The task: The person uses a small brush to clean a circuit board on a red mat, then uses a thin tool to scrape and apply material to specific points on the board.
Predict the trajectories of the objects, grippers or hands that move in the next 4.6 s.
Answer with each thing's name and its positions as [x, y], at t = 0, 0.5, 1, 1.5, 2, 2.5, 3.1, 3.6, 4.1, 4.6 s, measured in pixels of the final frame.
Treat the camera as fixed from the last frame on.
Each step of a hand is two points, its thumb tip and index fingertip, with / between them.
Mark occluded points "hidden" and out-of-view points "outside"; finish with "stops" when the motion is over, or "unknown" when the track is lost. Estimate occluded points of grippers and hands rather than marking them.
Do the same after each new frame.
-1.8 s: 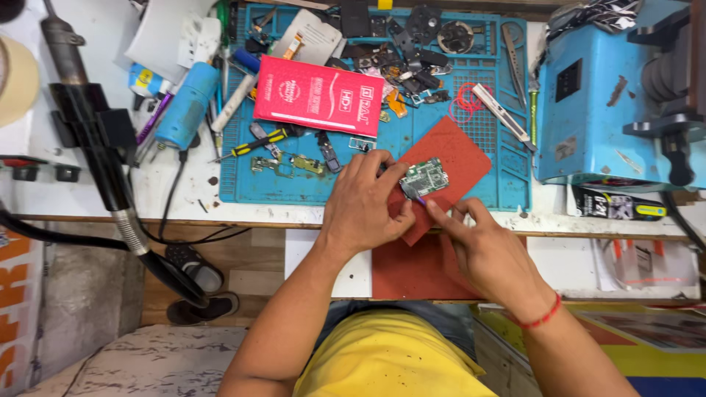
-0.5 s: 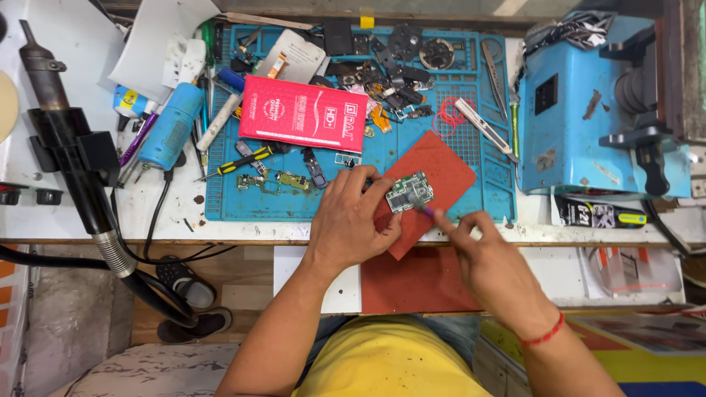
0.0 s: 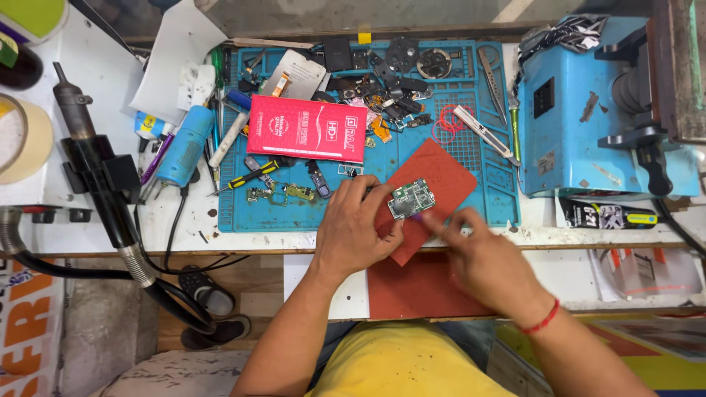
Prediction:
small brush with purple handle: [420, 218] [422, 197] [440, 188] [434, 199] [423, 214] [413, 220] [433, 214] [438, 205] [437, 200] [432, 200]
left hand: [398, 224]/[391, 187] [400, 225]/[389, 181] [397, 225]/[392, 186] [396, 225]/[392, 189] [396, 225]/[392, 189] [396, 226]/[390, 183] [383, 219]/[392, 185] stops
right hand: [455, 252]/[423, 215] [455, 244]/[427, 200] [470, 231]/[446, 192] [462, 239]/[438, 201] [447, 253]/[424, 216] [439, 257]/[414, 223] [460, 251]/[435, 214] [464, 242]/[444, 208] [466, 242]/[444, 203] [458, 236]/[438, 203]

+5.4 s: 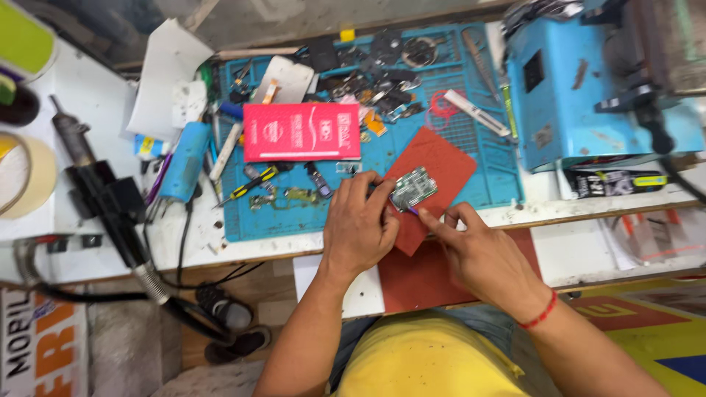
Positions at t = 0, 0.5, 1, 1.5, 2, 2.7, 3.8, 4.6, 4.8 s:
small brush with purple handle: [416, 213] [420, 216] [418, 215] [427, 205] [436, 195] [422, 221] [432, 192] [419, 212] [426, 204]
right hand: [449, 246]/[419, 214] [458, 250]/[423, 215] [459, 245]/[421, 211] [458, 234]/[427, 205] [465, 228]/[437, 197] [446, 253]/[424, 219] [456, 223]/[431, 190] [454, 245]/[425, 212] [458, 238]/[428, 205]

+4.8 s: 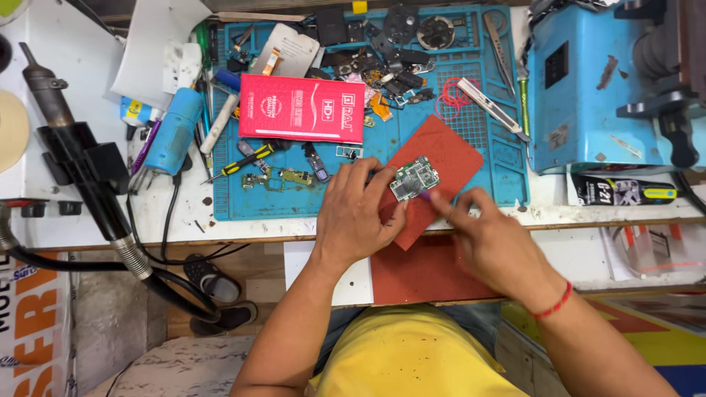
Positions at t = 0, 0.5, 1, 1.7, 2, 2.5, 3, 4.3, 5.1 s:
small brush with purple handle: [429, 196] [416, 200] [413, 193] [418, 199] [427, 199] [432, 187] [436, 176] [418, 204] [438, 177]
right hand: [460, 233]/[431, 197] [447, 237]/[421, 204] [447, 238]/[416, 193] [451, 236]/[421, 203] [457, 234]/[429, 198] [460, 227]/[435, 187] [464, 209]/[439, 176] [450, 239]/[424, 208] [465, 210]/[439, 175]

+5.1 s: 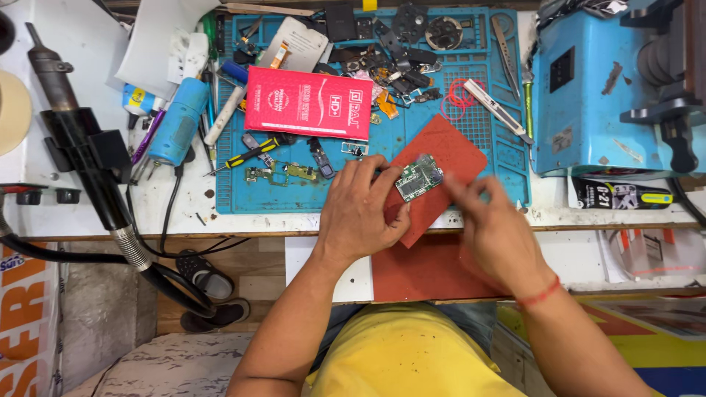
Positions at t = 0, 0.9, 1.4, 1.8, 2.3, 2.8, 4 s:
small brush with purple handle: [443, 178] [428, 199] [430, 203] [438, 187] [418, 202] [421, 190] [438, 181]
right hand: [469, 211]/[445, 176] [455, 240]/[435, 199] [461, 242]/[436, 205] [462, 231]/[441, 190] [446, 233]/[422, 205] [457, 236]/[427, 192] [468, 211]/[441, 182]

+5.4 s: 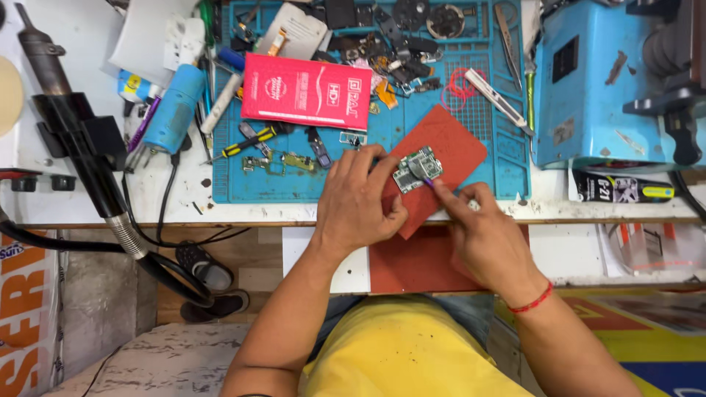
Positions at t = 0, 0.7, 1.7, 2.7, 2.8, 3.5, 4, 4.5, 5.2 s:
small brush with purple handle: [430, 184] [451, 186] [444, 199] [428, 192] [442, 172] [415, 185] [432, 201] [416, 189] [436, 169]
small green circuit board: [417, 170] [419, 170] [413, 185] [417, 173] stops
left hand: [396, 202]/[393, 159] [396, 176]/[413, 149] [417, 210]/[397, 175] [416, 199]/[395, 165] [414, 202]/[394, 167] [410, 201]/[392, 159] [410, 204]/[393, 161] [407, 198]/[390, 162] [407, 201]/[391, 171]
right hand: [455, 222]/[435, 185] [469, 218]/[456, 186] [459, 243]/[450, 203] [450, 228]/[433, 192] [466, 215]/[447, 172] [453, 223]/[423, 185] [468, 235]/[433, 197] [449, 223]/[423, 189] [464, 207]/[440, 176]

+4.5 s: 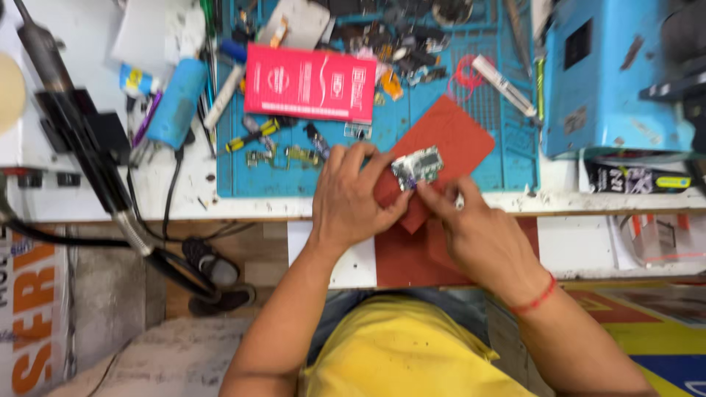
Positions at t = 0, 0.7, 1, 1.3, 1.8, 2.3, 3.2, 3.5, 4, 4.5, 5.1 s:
small brush with purple handle: [416, 185] [437, 164] [429, 189] [433, 189] [433, 192] [426, 192] [434, 170] [416, 193] [427, 197] [444, 184] [440, 183]
right hand: [449, 220]/[423, 185] [465, 204]/[441, 172] [456, 226]/[434, 194] [464, 225]/[440, 191] [469, 230]/[437, 193] [450, 227]/[431, 193] [459, 219]/[434, 172] [447, 226]/[422, 195] [457, 231]/[433, 199] [481, 229]/[452, 186] [471, 219]/[443, 178]

